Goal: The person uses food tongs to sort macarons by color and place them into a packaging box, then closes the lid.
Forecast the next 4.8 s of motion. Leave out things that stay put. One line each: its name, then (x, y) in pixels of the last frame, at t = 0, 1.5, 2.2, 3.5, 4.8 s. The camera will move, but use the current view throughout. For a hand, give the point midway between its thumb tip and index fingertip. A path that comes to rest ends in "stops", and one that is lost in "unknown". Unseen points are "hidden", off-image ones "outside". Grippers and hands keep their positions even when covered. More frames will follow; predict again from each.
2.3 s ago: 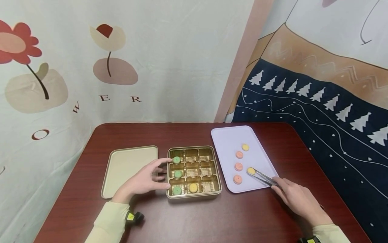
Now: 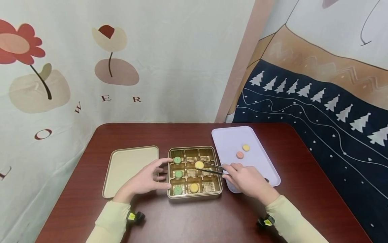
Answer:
metal food tongs: (221, 171) (220, 171) (232, 167) (264, 159) (262, 159)
yellow macaron: (199, 165) (192, 174) stops
right hand: (217, 171) (216, 170) (228, 168) (261, 160) (258, 160)

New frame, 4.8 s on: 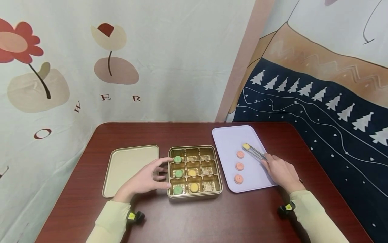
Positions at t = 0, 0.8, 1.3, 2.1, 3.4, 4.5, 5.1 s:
metal food tongs: (263, 159) (251, 156) (227, 160) (216, 161) (224, 158) (256, 161) (258, 165)
yellow macaron: (246, 146) (232, 143) (206, 151) (190, 158) stops
right hand: (259, 159) (246, 158) (223, 161) (212, 162) (220, 159) (253, 163) (254, 167)

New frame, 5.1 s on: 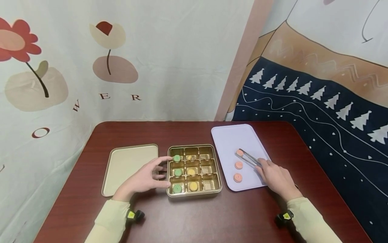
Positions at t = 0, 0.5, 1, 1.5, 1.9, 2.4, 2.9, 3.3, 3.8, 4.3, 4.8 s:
metal food tongs: (257, 163) (257, 163) (257, 163) (253, 159) (242, 164) (234, 181) (233, 184) (234, 183) (240, 180) (251, 173) (258, 172)
pink macaron: (239, 153) (239, 153) (239, 151) (232, 148) (222, 154) (211, 173) (210, 185) stops
right hand: (253, 166) (253, 166) (253, 165) (247, 163) (238, 167) (230, 182) (230, 185) (230, 184) (236, 182) (247, 175) (255, 175)

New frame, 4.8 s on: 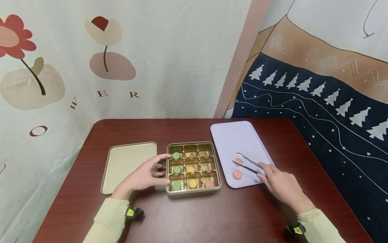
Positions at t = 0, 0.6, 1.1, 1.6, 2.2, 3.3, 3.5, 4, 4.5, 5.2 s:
metal food tongs: (257, 169) (257, 172) (256, 172) (256, 172) (256, 170) (229, 167) (230, 168) (231, 167) (238, 169) (249, 174)
pink macaron: (238, 161) (238, 161) (236, 162) (236, 161) (235, 158) (207, 159) (208, 159) (207, 166) stops
right hand: (254, 172) (255, 174) (252, 175) (252, 175) (252, 173) (226, 168) (226, 168) (226, 169) (233, 171) (245, 175)

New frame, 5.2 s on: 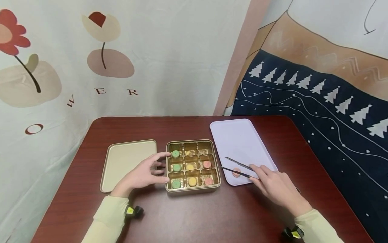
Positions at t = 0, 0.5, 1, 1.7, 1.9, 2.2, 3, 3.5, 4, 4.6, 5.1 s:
metal food tongs: (249, 172) (255, 176) (257, 180) (257, 179) (257, 178) (258, 177) (253, 167) (237, 158) (227, 154) stops
pink macaron: (236, 172) (236, 172) (236, 172) (236, 170) (237, 169) (238, 166) (231, 156) (214, 148) (205, 146) (203, 152) (203, 152)
right hand: (245, 173) (253, 179) (255, 183) (254, 183) (254, 183) (255, 180) (250, 170) (232, 159) (222, 155) stops

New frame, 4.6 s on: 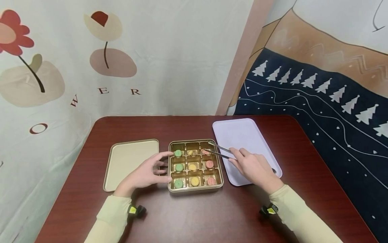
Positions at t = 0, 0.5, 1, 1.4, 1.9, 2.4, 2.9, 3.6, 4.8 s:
metal food tongs: (230, 155) (231, 155) (246, 154) (259, 154) (280, 154) (295, 158) (300, 161) (299, 163) (305, 173)
right hand: (225, 155) (227, 157) (242, 157) (256, 156) (278, 157) (293, 163) (299, 167) (298, 166) (245, 145)

